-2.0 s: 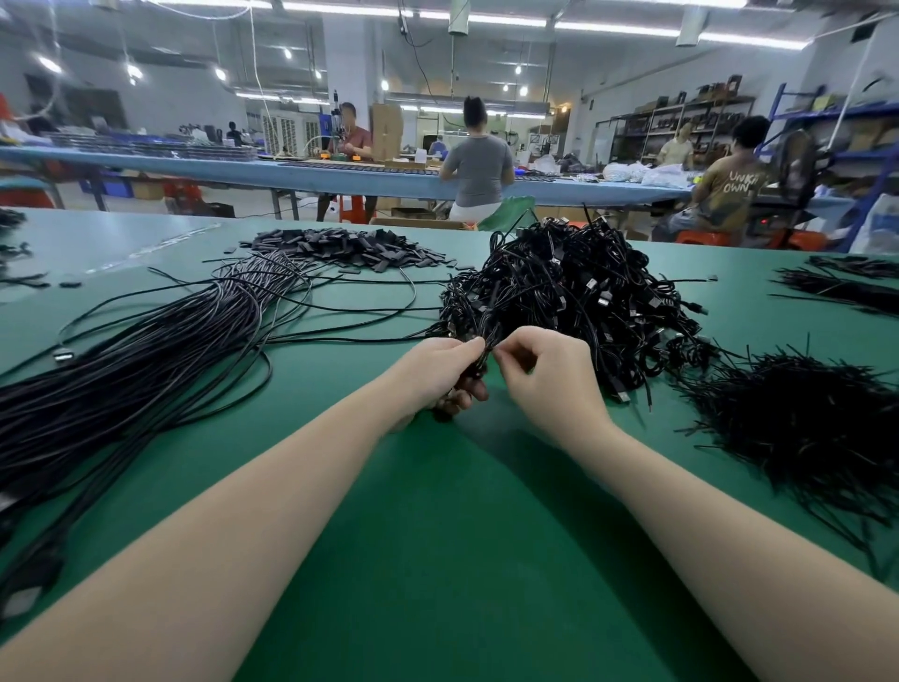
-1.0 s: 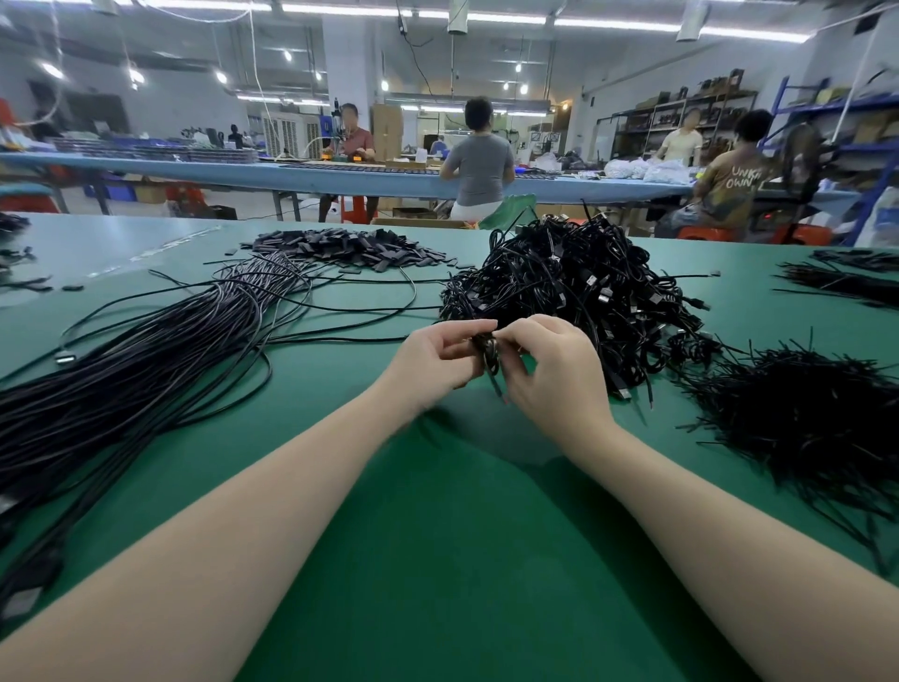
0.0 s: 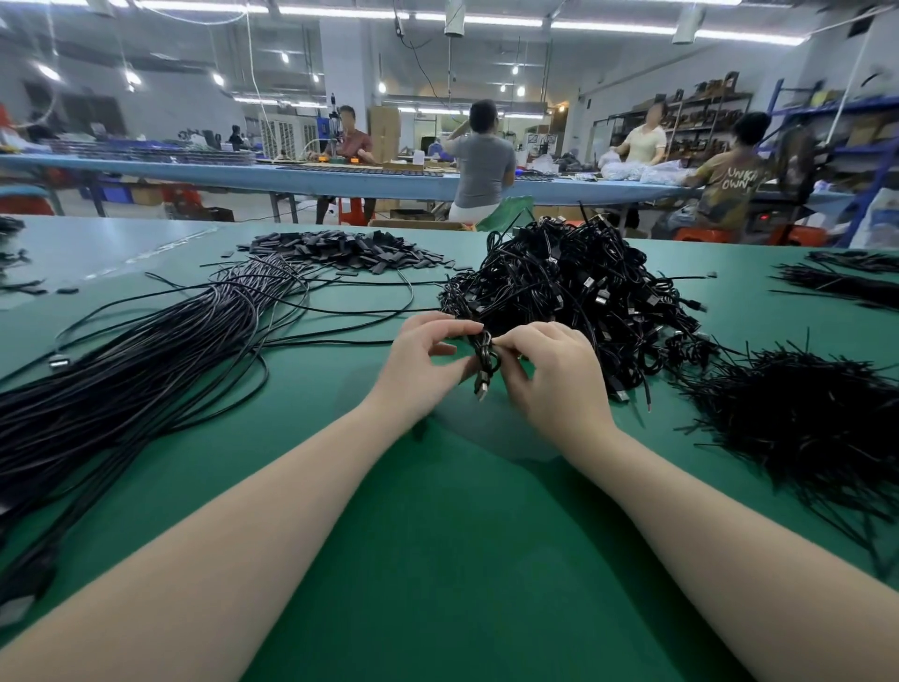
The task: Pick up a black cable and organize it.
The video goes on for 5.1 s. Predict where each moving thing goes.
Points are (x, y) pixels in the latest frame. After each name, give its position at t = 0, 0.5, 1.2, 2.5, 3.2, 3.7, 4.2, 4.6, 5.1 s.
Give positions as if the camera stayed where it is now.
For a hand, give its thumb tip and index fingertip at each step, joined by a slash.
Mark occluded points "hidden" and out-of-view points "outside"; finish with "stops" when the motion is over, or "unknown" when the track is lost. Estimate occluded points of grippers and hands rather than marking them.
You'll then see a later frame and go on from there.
black USB cable: (483, 360) (476, 346) (460, 349) hidden hidden hidden hidden hidden hidden
black USB cable: hidden hidden hidden (68, 350) (260, 358) (400, 364) (489, 327) (510, 370) (411, 338)
left hand: (479, 357)/(487, 326) (486, 343)/(492, 357) (465, 345)/(468, 370) (176, 325)/(155, 311) unknown
right hand: (505, 347)/(503, 347) (503, 342)/(502, 346) (483, 363)/(476, 340) (479, 380)/(477, 375) (479, 380)/(477, 376) (509, 342)/(535, 279) (525, 321)/(517, 330) (596, 310)/(586, 320) (454, 376)/(447, 393)

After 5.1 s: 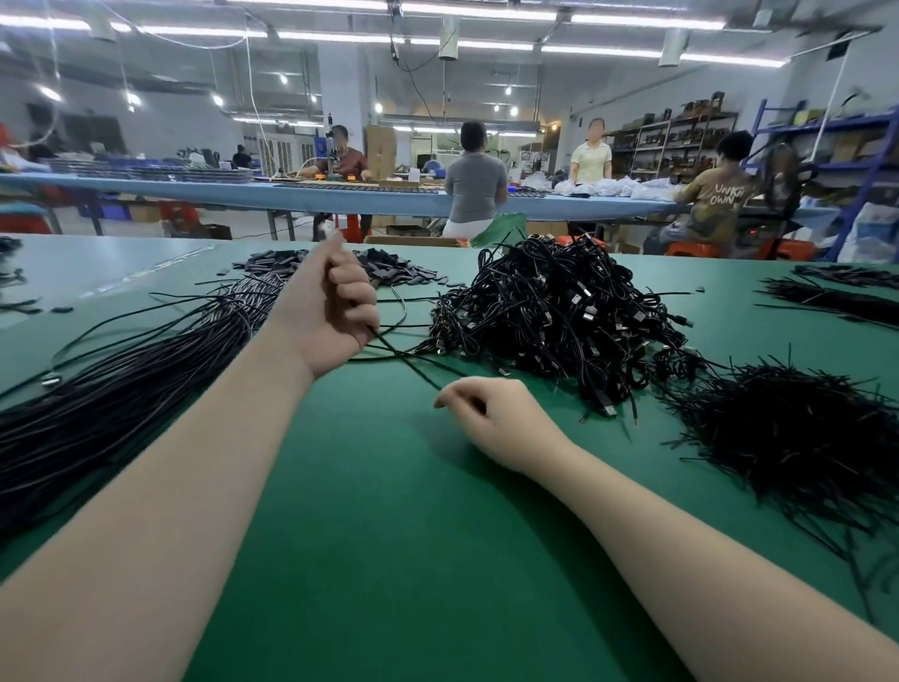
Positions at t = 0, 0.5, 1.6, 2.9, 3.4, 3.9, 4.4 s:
black USB cable: (400, 356) (381, 327) (409, 321) (424, 324) (443, 366) (464, 365) (470, 371)
left hand: (351, 235)/(342, 262) (357, 230)/(409, 231) (407, 261)/(455, 274) (406, 273)/(431, 285) (448, 320)/(459, 329) (469, 313)/(479, 337) (458, 327)/(475, 347)
right hand: (443, 392)/(437, 409) (422, 403)/(413, 415) (426, 372)/(416, 394) (448, 370)/(434, 390) (451, 361)/(442, 369) (470, 351)/(459, 363) (435, 380)/(453, 363)

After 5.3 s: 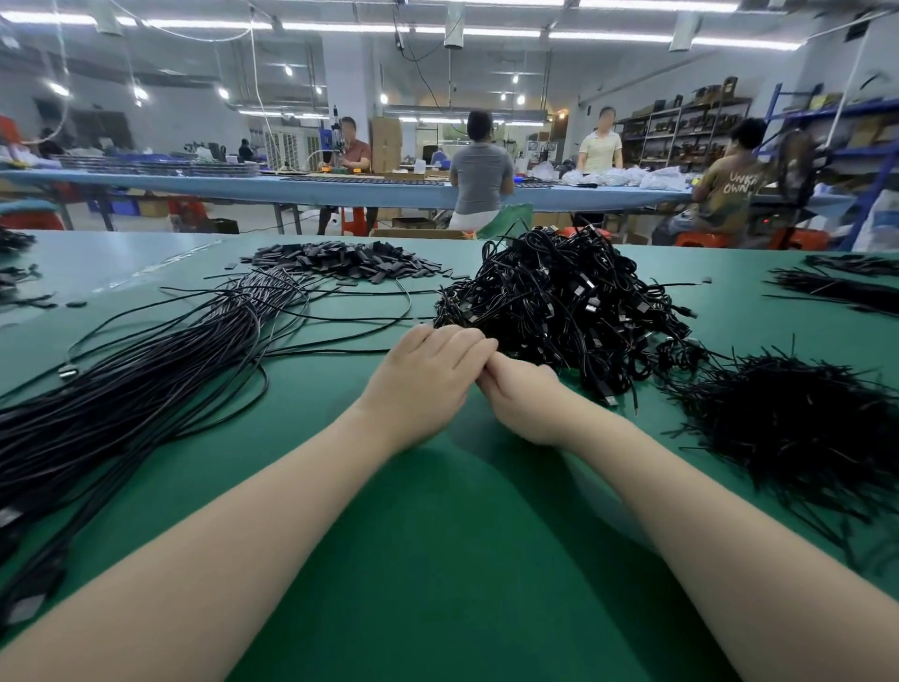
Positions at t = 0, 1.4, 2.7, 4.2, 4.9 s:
black USB cable: (485, 360) (429, 337) (488, 383) (459, 373) (448, 373)
black twist tie: hidden hidden (482, 360) (463, 359) (464, 359)
left hand: (460, 371)/(479, 345) (429, 345)/(420, 377) (459, 385)/(447, 385) (451, 345)/(456, 382) (439, 369)/(469, 349)
right hand: (471, 362)/(476, 377) (737, 374)/(755, 366) (468, 342)/(483, 354) (478, 354)/(487, 366) (482, 360)/(484, 365)

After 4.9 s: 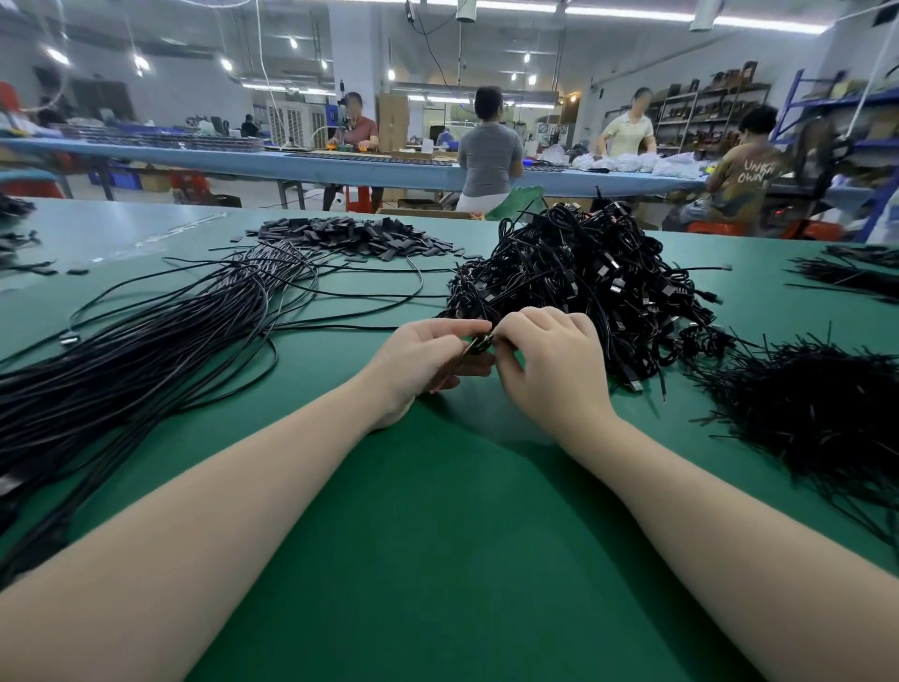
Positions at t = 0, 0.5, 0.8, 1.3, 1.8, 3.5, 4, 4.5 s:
black USB cable: hidden hidden hidden hidden hidden (124, 330) (238, 336) (373, 344)
left hand: (461, 346)/(494, 326) (463, 317)/(463, 313) (475, 349)/(492, 322) (465, 324)/(450, 305) (491, 341)/(497, 342) (114, 327)/(99, 353) unknown
right hand: (508, 337)/(509, 343) (505, 324)/(509, 344) (512, 328)/(509, 335) (500, 330)/(500, 349) (504, 324)/(502, 335) (462, 368)/(463, 363) (464, 369)/(463, 367) (511, 326)/(526, 265)

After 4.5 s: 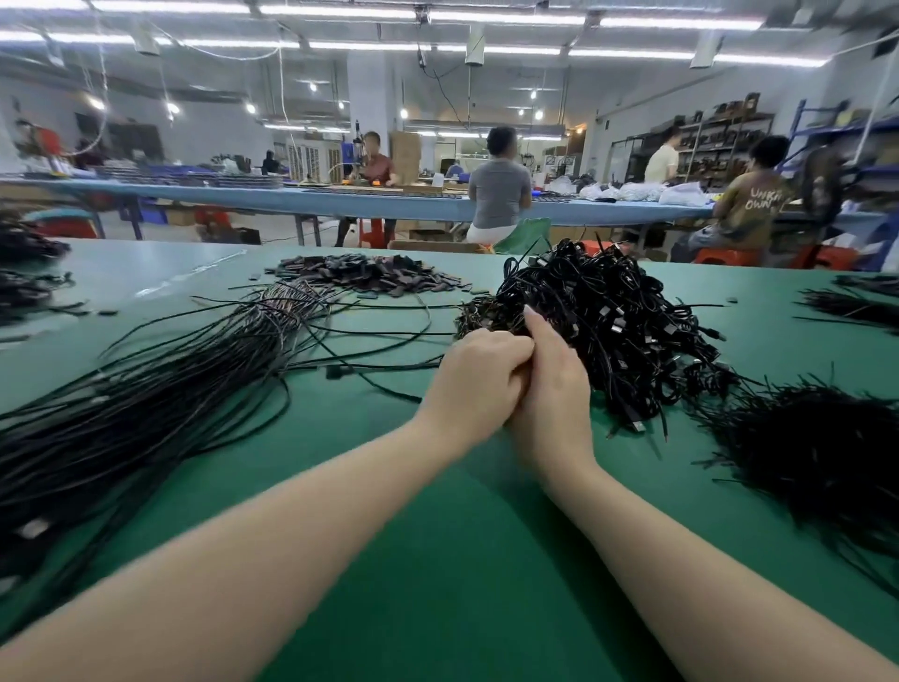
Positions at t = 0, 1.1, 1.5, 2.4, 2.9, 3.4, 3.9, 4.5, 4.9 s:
black USB cable: (379, 387) (396, 410) (386, 389) (440, 348) (441, 350) (437, 331) (469, 374) (474, 356) (503, 379)
left hand: (519, 347)/(518, 356) (340, 246)/(350, 259) (386, 238)/(373, 258) (463, 305)/(476, 346) (476, 316)/(486, 372) (428, 278)/(465, 291) (469, 328)/(479, 353) (479, 333)/(500, 354) (473, 377)/(499, 334)
right hand: (511, 368)/(525, 309) (477, 373)/(474, 395) (482, 364)/(503, 407) (478, 347)/(465, 347) (506, 335)/(522, 380) (456, 367)/(452, 383) (485, 370)/(477, 369) (471, 375)/(483, 392) (501, 381)/(510, 390)

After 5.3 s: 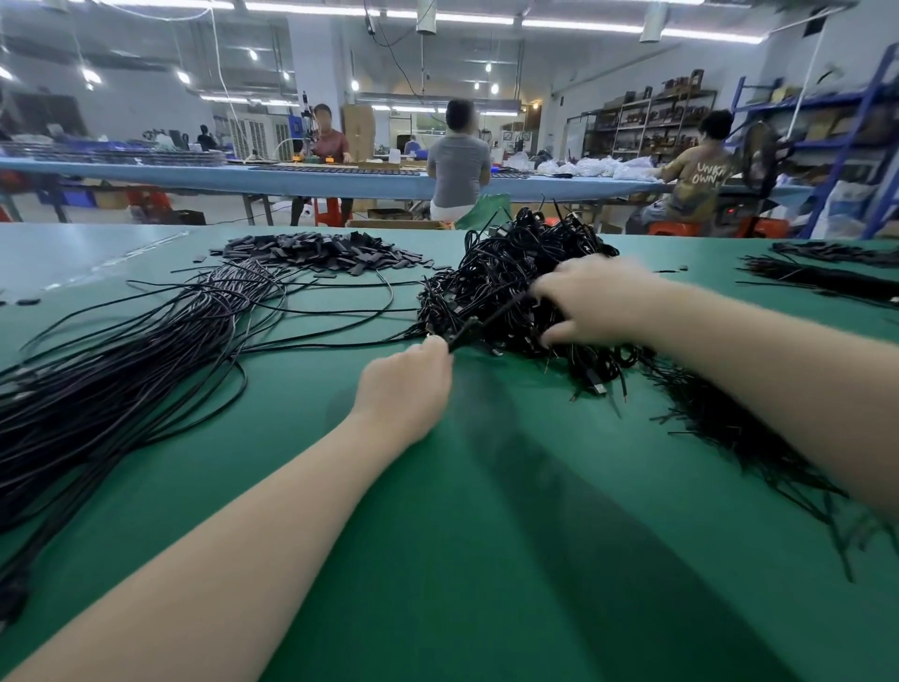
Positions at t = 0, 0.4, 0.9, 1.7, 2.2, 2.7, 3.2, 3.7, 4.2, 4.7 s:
black USB cable: (461, 335) (438, 330) (439, 331) (446, 338) (456, 351) (485, 329) (456, 323) (442, 332) (451, 340) (441, 356)
black twist tie: hidden hidden hidden (450, 319) (432, 337) (488, 347) (460, 341) (444, 340) (461, 339) (450, 341)
left hand: (445, 352)/(434, 365) (437, 341)/(421, 371) (438, 346)/(419, 374) (453, 350)/(429, 376) (452, 360)/(442, 358) (479, 349)/(462, 372) (448, 331)/(448, 331) (438, 325)/(439, 340) (449, 323)/(466, 363) (432, 323)/(459, 337)
right hand: (537, 333)/(543, 292) (686, 375)/(694, 371) (696, 376)/(708, 353) (459, 317)/(452, 312) (430, 327)/(418, 329) (474, 337)/(487, 326) (462, 334)/(470, 331) (447, 344)/(445, 348) (473, 338)/(472, 347) (462, 336)/(464, 347)

